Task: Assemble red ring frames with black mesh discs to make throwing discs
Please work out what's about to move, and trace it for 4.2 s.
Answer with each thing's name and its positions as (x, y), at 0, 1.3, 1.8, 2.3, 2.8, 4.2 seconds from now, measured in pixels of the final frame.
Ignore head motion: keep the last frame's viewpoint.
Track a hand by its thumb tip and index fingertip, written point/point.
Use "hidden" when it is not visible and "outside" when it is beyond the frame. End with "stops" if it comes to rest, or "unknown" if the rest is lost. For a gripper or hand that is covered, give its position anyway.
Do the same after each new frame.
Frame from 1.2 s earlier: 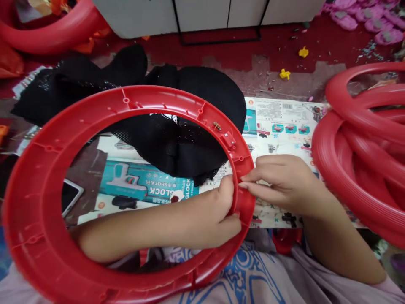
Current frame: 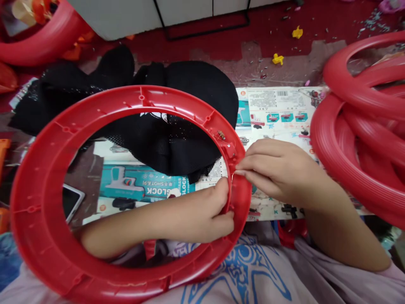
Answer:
red plastic ring frame: (132, 193) (130, 189) (126, 194) (129, 191) (131, 193) (114, 199)
left hand: (232, 216)/(238, 201) (248, 215)/(244, 189) (234, 199)/(234, 177) (234, 215)/(235, 196) (238, 218)/(240, 193) (233, 199)/(236, 172)
right hand: (243, 168)/(238, 174) (240, 176)/(239, 180) (242, 171)/(243, 172) (239, 169)/(237, 174) (241, 172)/(245, 179) (234, 178)/(229, 176)

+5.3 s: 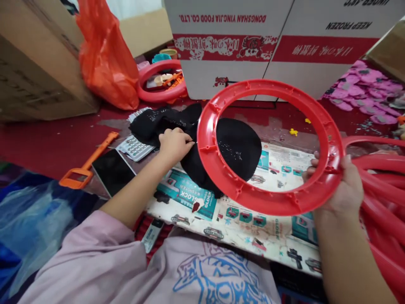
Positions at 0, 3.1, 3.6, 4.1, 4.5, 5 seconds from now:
red plastic ring frame: (270, 146) (256, 163) (256, 163) (256, 163) (232, 178) (241, 202)
black mesh disc with Throw Ball logo: hidden hidden hidden (236, 214) (235, 186) (241, 194)

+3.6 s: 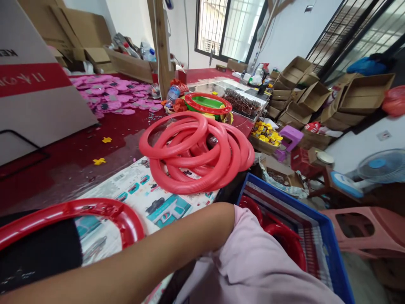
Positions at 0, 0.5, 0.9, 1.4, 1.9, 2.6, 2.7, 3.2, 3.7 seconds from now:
red plastic ring frame: (60, 258) (60, 258) outside outside outside outside stops

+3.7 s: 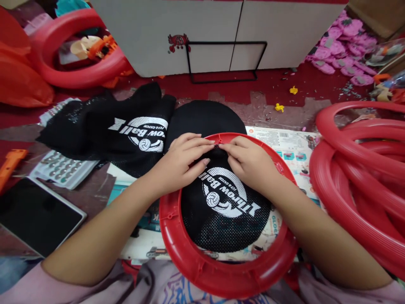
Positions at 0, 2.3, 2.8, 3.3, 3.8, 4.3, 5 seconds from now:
red plastic ring frame: (228, 214) (218, 206) (213, 203) (217, 204) (218, 207) (219, 210) (216, 216)
black mesh disc with Throw Ball logo: (225, 200) (225, 194) (225, 190) (227, 191) (226, 192) (223, 194) (222, 196)
right hand: (231, 153)/(218, 148) (246, 148)/(231, 143) (246, 144)/(233, 143) (246, 146)/(234, 143) (245, 146)/(233, 142) (242, 153)/(232, 149) (243, 157)/(233, 154)

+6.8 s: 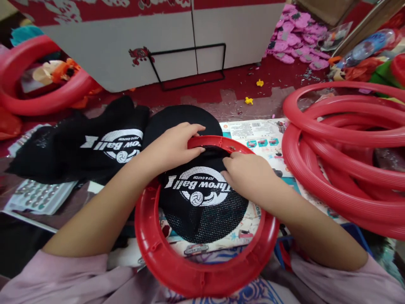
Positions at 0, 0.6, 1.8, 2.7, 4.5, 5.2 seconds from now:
red plastic ring frame: (208, 215) (214, 210) (214, 211) (217, 207) (215, 206) (213, 223)
black mesh disc with Throw Ball logo: (204, 193) (203, 193) (206, 191) (210, 187) (212, 198) (199, 199)
left hand: (203, 149)/(205, 130) (203, 145)/(201, 145) (203, 141)/(200, 145) (208, 146)/(216, 144) (199, 156)/(210, 151) (209, 150)/(211, 152)
right hand: (226, 168)/(229, 168) (224, 160)/(222, 160) (220, 150)/(211, 144) (230, 146)/(221, 144) unknown

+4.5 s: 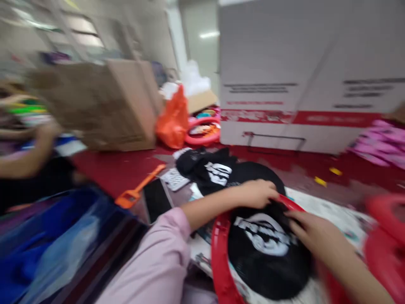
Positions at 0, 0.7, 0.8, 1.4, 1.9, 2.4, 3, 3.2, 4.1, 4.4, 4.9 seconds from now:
red plastic ring frame: (269, 258) (265, 271) (264, 270) (265, 268) (265, 270) (262, 263) (267, 267) (267, 266) (264, 264) (259, 263) (266, 263)
black mesh disc with Throw Ball logo: (268, 247) (258, 238) (259, 239) (259, 238) (260, 238) (255, 235) (259, 240) (260, 239) (258, 239) (255, 238) (259, 239)
left hand: (270, 203)/(279, 205) (279, 203)/(279, 206) (279, 203)/(277, 205) (278, 201)/(274, 204) (279, 199)/(275, 203) (272, 196)/(278, 191) (280, 202)/(282, 204) (278, 200)/(278, 203) (276, 199)/(272, 200) (271, 200)/(272, 195) (279, 200)/(278, 203)

